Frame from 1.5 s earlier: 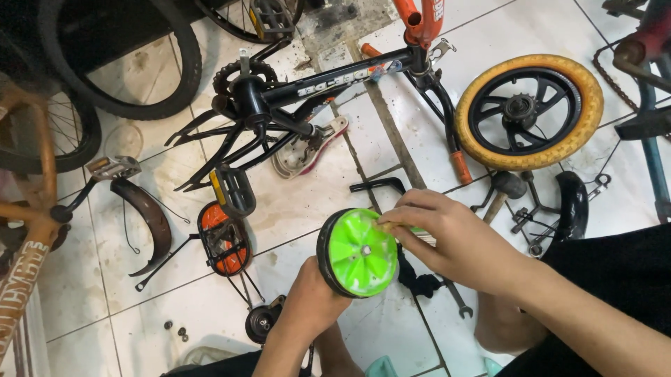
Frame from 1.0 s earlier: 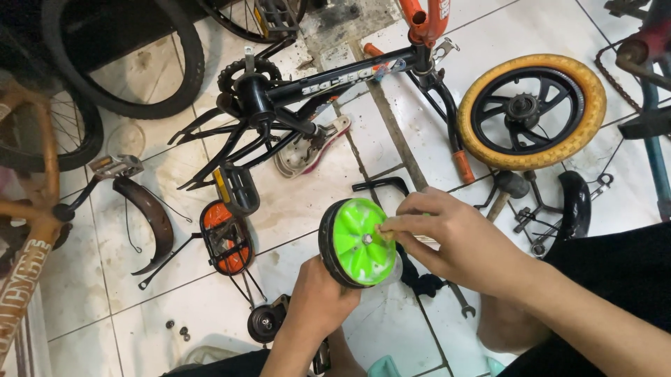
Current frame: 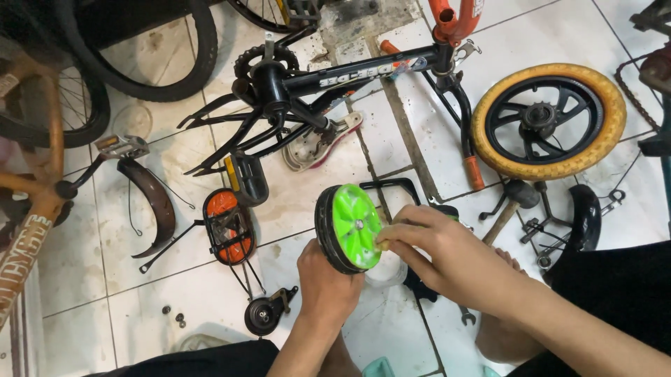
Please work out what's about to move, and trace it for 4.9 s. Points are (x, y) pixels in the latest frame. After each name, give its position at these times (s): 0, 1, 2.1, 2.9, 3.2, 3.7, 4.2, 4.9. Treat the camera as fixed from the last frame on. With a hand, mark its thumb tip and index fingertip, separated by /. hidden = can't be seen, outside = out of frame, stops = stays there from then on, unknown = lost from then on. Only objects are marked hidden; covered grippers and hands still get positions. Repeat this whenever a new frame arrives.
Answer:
green training wheel with black tire: (351, 227) (360, 236) (383, 240) (372, 240) (367, 241) (363, 240) (361, 230) (369, 241)
small yellow sponge piece: (383, 245) (381, 253) (416, 221) (399, 216) (383, 224) (373, 231) (375, 221) (379, 208)
left hand: (358, 261)/(353, 252) (363, 264)/(363, 252) (348, 229)/(352, 223) (353, 276)/(359, 264) (343, 280)/(353, 264) (352, 274)/(349, 259) (348, 262)/(353, 257) (367, 278)/(380, 261)
right hand: (396, 252)/(380, 244) (387, 256)/(376, 262) (424, 233)/(408, 226) (412, 227)/(399, 217) (389, 234)/(384, 226) (391, 240)/(382, 235) (391, 226)/(382, 227) (397, 211)/(387, 211)

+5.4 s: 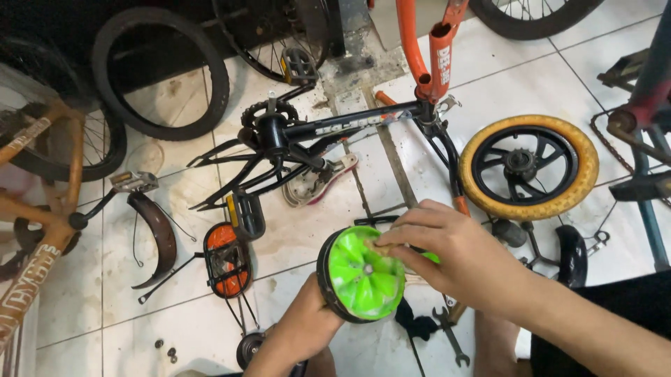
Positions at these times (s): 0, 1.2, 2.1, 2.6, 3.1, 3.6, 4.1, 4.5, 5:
green training wheel with black tire: (363, 273) (366, 272) (349, 278) (351, 287) (351, 275) (347, 263) (341, 258) stops
small yellow sponge piece: (377, 246) (379, 248) (357, 260) (366, 270) (371, 258) (366, 254) (361, 248) (359, 272) (369, 261)
left hand: (366, 306)/(381, 286) (342, 301)/(352, 286) (334, 359)/(348, 301) (336, 344)/(334, 310) (341, 332)/(330, 306) (345, 315)/(331, 295) (344, 309)/(334, 283) (350, 304)/(334, 288) (354, 307)/(345, 287)
right hand: (395, 255)/(384, 246) (396, 258)/(386, 247) (376, 266)/(359, 254) (395, 272)/(365, 267) (389, 264)/(374, 253) (377, 266)/(367, 254) (379, 255)/(369, 253) (372, 281)/(359, 277) (377, 263)/(365, 264)

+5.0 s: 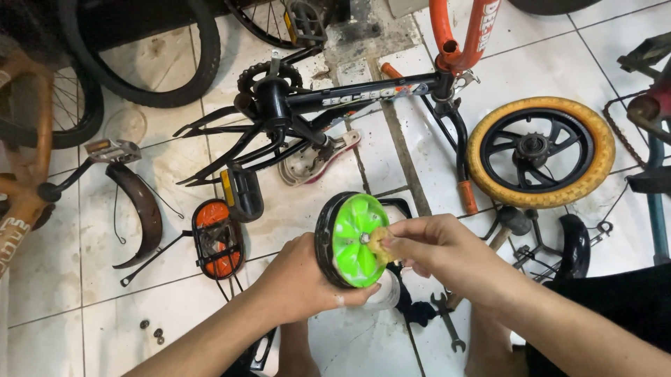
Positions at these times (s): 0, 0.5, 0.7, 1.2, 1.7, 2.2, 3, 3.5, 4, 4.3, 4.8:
green training wheel with black tire: (354, 240) (349, 226) (352, 232) (359, 241) (356, 237) (359, 234) (352, 233) (350, 232) (354, 235) (358, 239) (352, 230)
small yellow sponge piece: (381, 245) (371, 254) (370, 266) (384, 247) (392, 236) (390, 237) (366, 267) (379, 240) (384, 243) (369, 256) (364, 248)
left hand: (365, 292)/(354, 271) (371, 276)/(368, 242) (374, 295)/(358, 257) (376, 295)/(365, 269) (373, 288)/(367, 258) (379, 283)/(370, 250) (360, 284)/(348, 260) (368, 282)/(354, 252) (368, 279)/(353, 265) (379, 293)/(380, 258) (371, 277)/(348, 237)
right hand: (390, 247)/(376, 247) (386, 263)/(373, 257) (406, 279)/(370, 263) (399, 256)/(387, 245) (398, 240)/(385, 241) (398, 246)/(386, 244) (386, 281)/(365, 277) (390, 253)/(383, 248) (389, 254)/(381, 252) (389, 270)/(366, 260) (383, 262)/(364, 250)

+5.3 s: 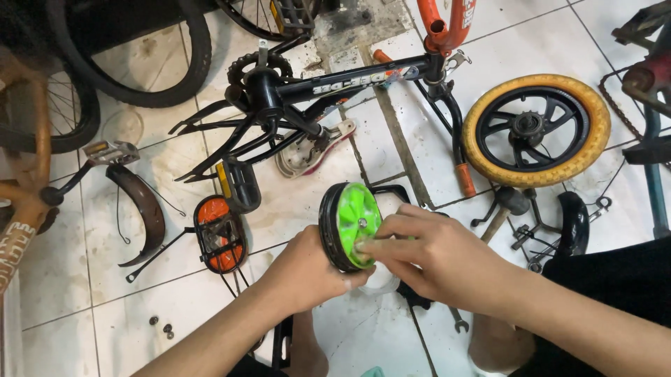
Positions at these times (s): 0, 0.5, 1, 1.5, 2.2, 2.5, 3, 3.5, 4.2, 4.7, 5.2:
green training wheel with black tire: (350, 227) (353, 230) (356, 236) (356, 239) (356, 250) (350, 246) (349, 245) (346, 241) (348, 249) (356, 257) (356, 250)
small yellow sponge piece: (362, 252) (360, 260) (363, 255) (366, 255) (362, 261) (364, 257) (367, 249) (365, 251) (364, 256) (387, 246) (391, 250)
left hand: (363, 272)/(361, 256) (359, 283)/(360, 261) (359, 288)/(352, 272) (358, 290)/(346, 275) (351, 297)/(351, 281) (342, 295)/(334, 280) (343, 292)/(345, 276) (341, 292)/(336, 274) (341, 297)/(343, 285) (343, 307)/(345, 293) (350, 303)/(356, 269)
right hand: (388, 260)/(364, 250) (392, 276)/(366, 264) (392, 272)/(367, 246) (393, 271)/(372, 262) (379, 267)/(362, 259) (382, 279)/(363, 262) (391, 259)/(372, 247) (383, 264)/(367, 246) (389, 281)/(365, 257) (410, 258)/(387, 246) (402, 261)/(382, 250)

